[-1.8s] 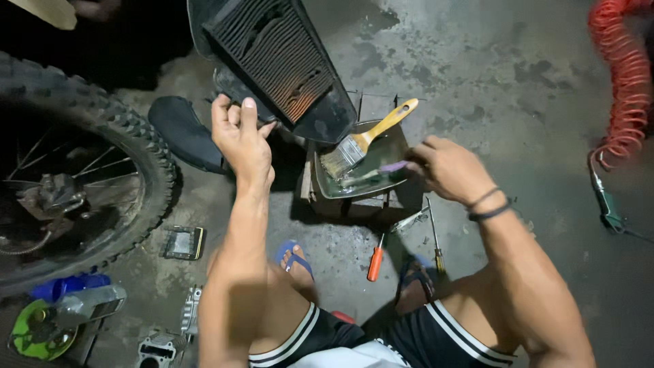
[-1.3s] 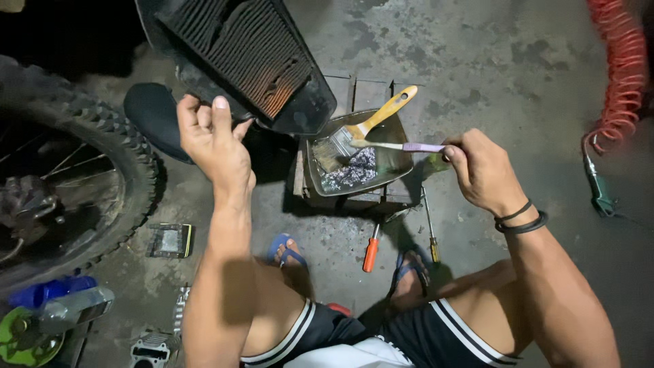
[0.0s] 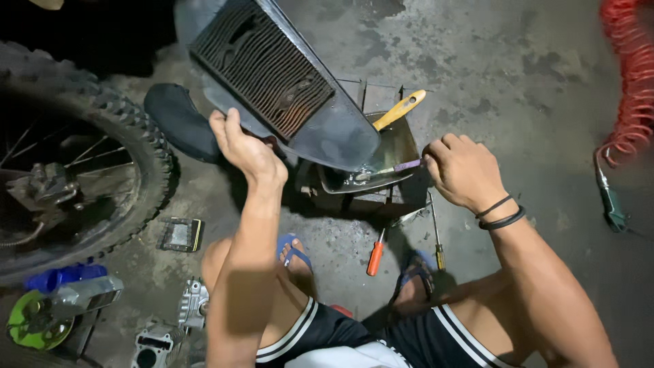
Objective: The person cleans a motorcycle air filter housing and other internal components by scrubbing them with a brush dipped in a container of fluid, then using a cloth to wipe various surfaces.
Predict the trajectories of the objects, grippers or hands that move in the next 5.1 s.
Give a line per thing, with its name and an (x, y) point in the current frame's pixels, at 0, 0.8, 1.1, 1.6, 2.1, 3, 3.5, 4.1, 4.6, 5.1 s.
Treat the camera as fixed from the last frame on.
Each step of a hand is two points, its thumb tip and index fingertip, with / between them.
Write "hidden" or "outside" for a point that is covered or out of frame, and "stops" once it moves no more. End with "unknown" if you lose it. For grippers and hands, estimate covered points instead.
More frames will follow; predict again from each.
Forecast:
black air filter with pleated element: (268, 74) (234, 80) (232, 76) (222, 79) (230, 79) (286, 123) (300, 126) (263, 114) (266, 113) (276, 101)
yellow-handled paintbrush: (388, 117) (388, 117) (388, 117) (388, 117) (388, 117) (388, 117) (388, 117) (358, 133) (365, 153) (382, 152)
purple and white toothbrush: (394, 169) (408, 148) (412, 145) (420, 148) (424, 141) (395, 186) (397, 192) (458, 261) stops
left hand: (232, 111)/(227, 108) (197, 118)/(187, 101) (194, 114)/(177, 112) (190, 117)/(171, 123) (193, 117)/(183, 114) (239, 142)/(236, 134) (249, 149)/(247, 146) (211, 127)/(213, 129) (218, 118)/(226, 117) (223, 118)/(233, 118)
right hand: (428, 161)/(438, 158) (441, 154)/(451, 151) (443, 153)/(451, 153) (443, 155)/(454, 155) (446, 155)/(454, 149) (402, 196)/(406, 194) (399, 180)/(403, 178) (384, 116)/(379, 110) (383, 155)/(396, 139) (379, 153)/(381, 146)

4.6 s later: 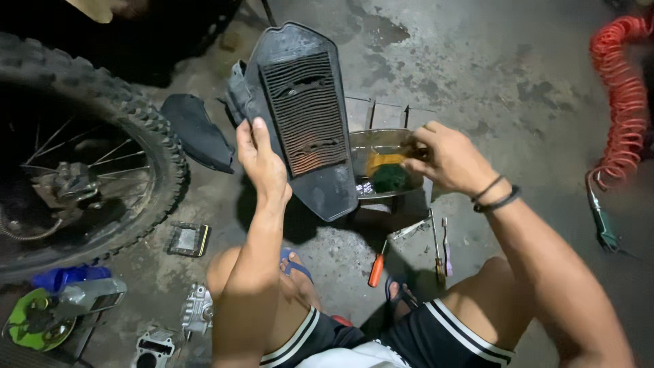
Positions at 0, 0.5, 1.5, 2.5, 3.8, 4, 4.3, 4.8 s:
black air filter with pleated element: (301, 118) (310, 108) (326, 91) (367, 102) (355, 105) (351, 103) (348, 99) (334, 93)
yellow-handled paintbrush: (390, 158) (405, 158) (434, 167) (487, 129) (449, 154) (435, 171) (425, 190) (410, 165)
left hand: (259, 119)/(265, 119) (262, 120)/(271, 120) (275, 99)/(286, 102) (314, 101)/(320, 108) (306, 110)/(314, 114) (303, 111)/(313, 115) (300, 110)/(309, 115) (287, 110)/(297, 115)
right hand: (404, 163)/(417, 149) (400, 161)/(402, 155) (438, 170)/(437, 164) (494, 153)/(499, 142) (457, 169)/(454, 161) (438, 184)/(436, 176) (429, 200)/(428, 197) (398, 176)/(404, 162)

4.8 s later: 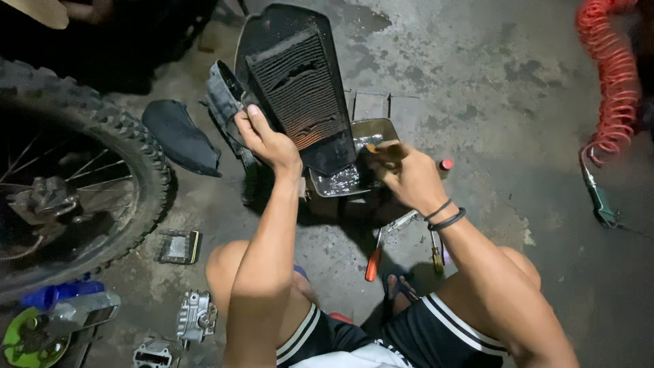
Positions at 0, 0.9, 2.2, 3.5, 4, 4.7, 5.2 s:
black air filter with pleated element: (298, 90) (311, 104) (312, 101) (317, 97) (315, 95) (312, 96) (309, 97)
yellow-handled paintbrush: (382, 155) (412, 141) (402, 161) (378, 183) (354, 191) (350, 181) (349, 182)
left hand: (252, 111)/(264, 115) (263, 111)/(276, 116) (264, 115)/(276, 119) (270, 113)/(279, 114) (270, 111)/(279, 113) (268, 116)/(276, 118) (266, 118)/(275, 121)
right hand: (372, 168)/(376, 153) (400, 146)/(404, 132) (394, 165)/(397, 153) (383, 184)/(369, 169) (358, 203)/(349, 185) (349, 187)/(339, 175) (350, 189)/(340, 179)

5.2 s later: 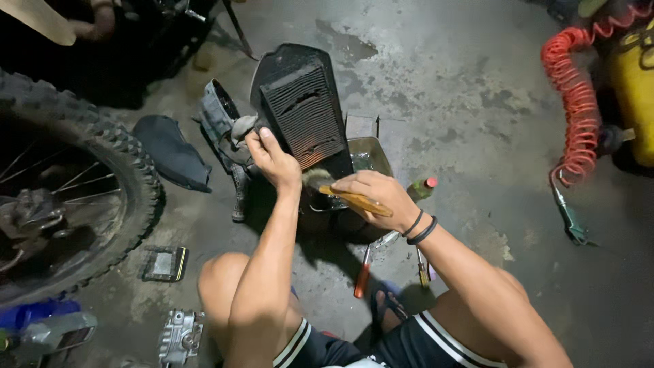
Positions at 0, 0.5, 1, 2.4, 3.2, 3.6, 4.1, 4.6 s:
yellow-handled paintbrush: (342, 194) (340, 196) (357, 189) (380, 175) (370, 180) (379, 169) (373, 186) (389, 167)
right hand: (343, 201)/(333, 191) (341, 202)/(329, 191) (368, 201)/(361, 190) (383, 182)/(371, 168) (370, 186)/(364, 175) (379, 176)/(368, 161) (379, 192)/(366, 181) (380, 171)/(381, 159)

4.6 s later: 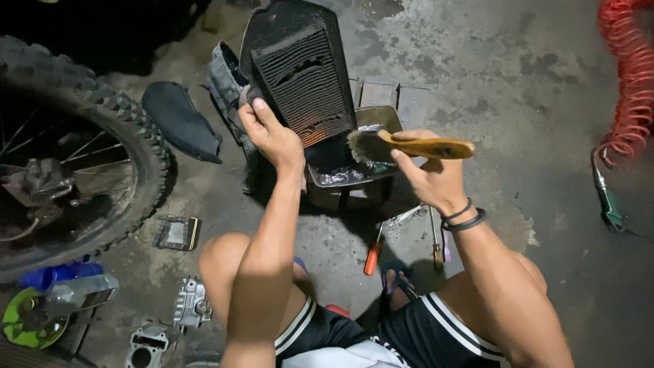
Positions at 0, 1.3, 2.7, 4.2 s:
yellow-handled paintbrush: (404, 146) (354, 184) (356, 190) (364, 181)
left hand: (256, 104)/(267, 111) (254, 112)/(249, 106) (258, 105)/(259, 98) (251, 103)/(246, 89)
right hand: (394, 151)/(395, 136) (350, 191)/(339, 181) (353, 200)/(344, 181) (369, 187)/(356, 175)

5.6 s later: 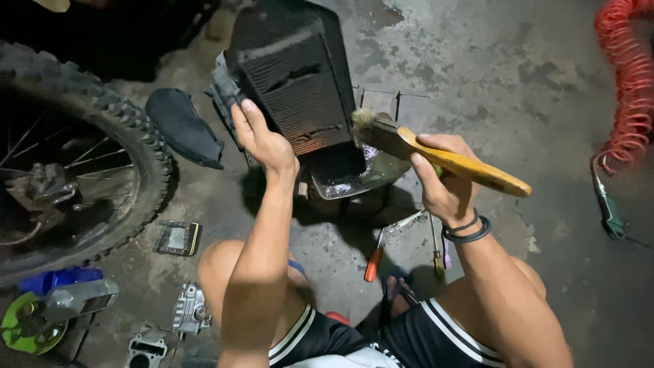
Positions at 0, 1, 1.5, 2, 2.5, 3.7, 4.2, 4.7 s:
black air filter with pleated element: (294, 92) (340, 88) (343, 90) (337, 104) (333, 106) (322, 100) (316, 97) (314, 90)
yellow-handled paintbrush: (424, 150) (438, 151) (437, 150) (490, 113) (433, 133) (456, 86) (397, 177) (403, 156)
left hand: (246, 103)/(241, 86) (291, 105)/(297, 107) (307, 102)/(305, 94) (282, 99)/(287, 89) (284, 89)/(294, 88) (274, 91)/(284, 91) (270, 94)/(279, 92) (262, 96)/(273, 96)
right hand: (416, 153)/(423, 141) (426, 149)/(443, 140) (422, 149)/(435, 140) (483, 115)/(494, 99) (424, 138)/(431, 123) (450, 85)/(456, 69) (390, 184)/(386, 175) (388, 163)/(396, 160)

